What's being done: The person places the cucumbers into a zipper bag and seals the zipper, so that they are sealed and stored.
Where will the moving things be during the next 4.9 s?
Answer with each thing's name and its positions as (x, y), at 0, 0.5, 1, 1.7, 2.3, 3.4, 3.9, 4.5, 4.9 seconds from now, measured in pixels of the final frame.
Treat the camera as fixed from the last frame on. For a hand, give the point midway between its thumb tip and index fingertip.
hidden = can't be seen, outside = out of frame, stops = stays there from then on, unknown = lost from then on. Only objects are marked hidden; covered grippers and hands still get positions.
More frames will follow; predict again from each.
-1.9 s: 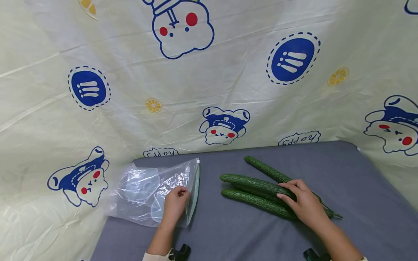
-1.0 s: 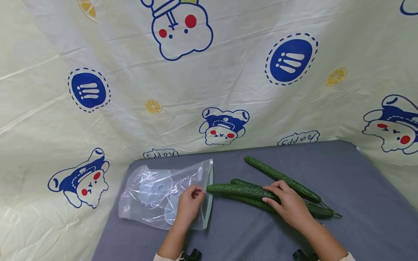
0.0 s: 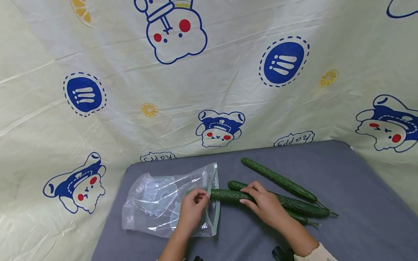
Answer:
clear zipper bag: (172, 202) (172, 204) (171, 206) (171, 206) (174, 205) (176, 207) stops
green cucumber: (229, 196) (217, 198) (211, 212) (212, 214) (204, 209) (199, 203) (194, 203) (181, 207) (179, 207)
left hand: (217, 194) (218, 195) (216, 195) (215, 194) (220, 197) stops
right hand: (247, 195) (237, 198) (231, 208) (239, 213) (230, 206) (231, 199) (226, 197) (219, 203) (218, 206)

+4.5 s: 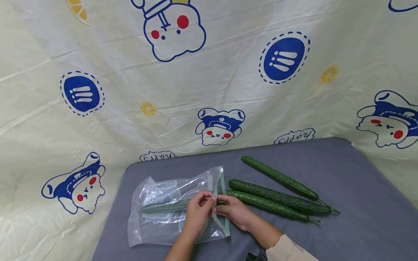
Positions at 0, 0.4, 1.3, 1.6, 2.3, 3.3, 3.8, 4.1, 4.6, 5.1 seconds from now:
green cucumber: (266, 204) (266, 204) (266, 204) (266, 204) (266, 204) (260, 204) (260, 204) (260, 204) (260, 202) (258, 199)
right hand: (220, 201) (219, 205) (221, 202) (227, 193) (249, 188) (268, 200) (276, 206) (276, 207) (280, 203) (279, 202)

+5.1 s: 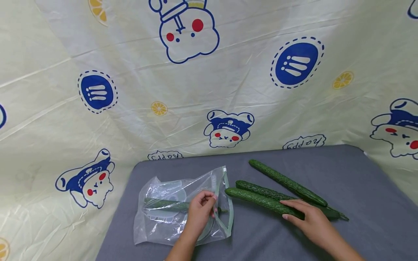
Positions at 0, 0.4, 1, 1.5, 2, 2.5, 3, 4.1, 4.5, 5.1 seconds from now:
green cucumber: (266, 203) (258, 204) (243, 204) (230, 203) (226, 205) (226, 205) (226, 205) (211, 201) stops
right hand: (286, 207) (277, 208) (264, 205) (252, 205) (244, 204) (253, 208) (254, 207) (235, 198) (234, 200) (238, 199)

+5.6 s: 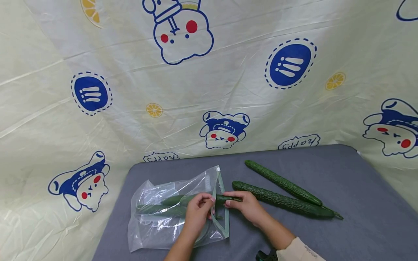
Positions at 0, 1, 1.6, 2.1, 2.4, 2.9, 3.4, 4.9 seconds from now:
green cucumber: (199, 200) (182, 202) (179, 202) (176, 204) stops
right hand: (231, 196) (216, 198) (218, 201) (219, 207) (218, 206) (227, 194) (244, 187) (286, 192)

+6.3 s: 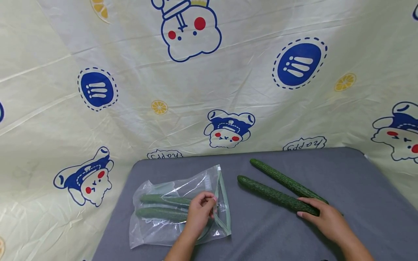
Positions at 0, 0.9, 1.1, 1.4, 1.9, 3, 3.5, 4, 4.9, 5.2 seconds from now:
thick dark green cucumber: (285, 201) (267, 206) (261, 207) (253, 208) (241, 207) (222, 208) (221, 208) (221, 208) (212, 210) (212, 210)
right hand: (302, 203) (284, 206) (279, 207) (273, 207) (264, 205) (248, 210) (252, 208) (252, 206) (242, 210) (246, 212)

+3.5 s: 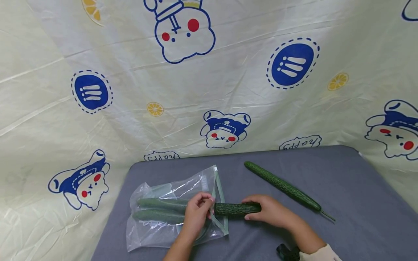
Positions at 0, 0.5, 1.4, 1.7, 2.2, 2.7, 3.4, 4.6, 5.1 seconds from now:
thick dark green cucumber: (218, 209) (218, 209) (209, 211) (209, 211) (208, 209) (196, 209) (197, 211) (181, 207) (175, 205)
right hand: (249, 208) (249, 206) (239, 210) (243, 211) (242, 207) (229, 206) (232, 210) (222, 203) (218, 204)

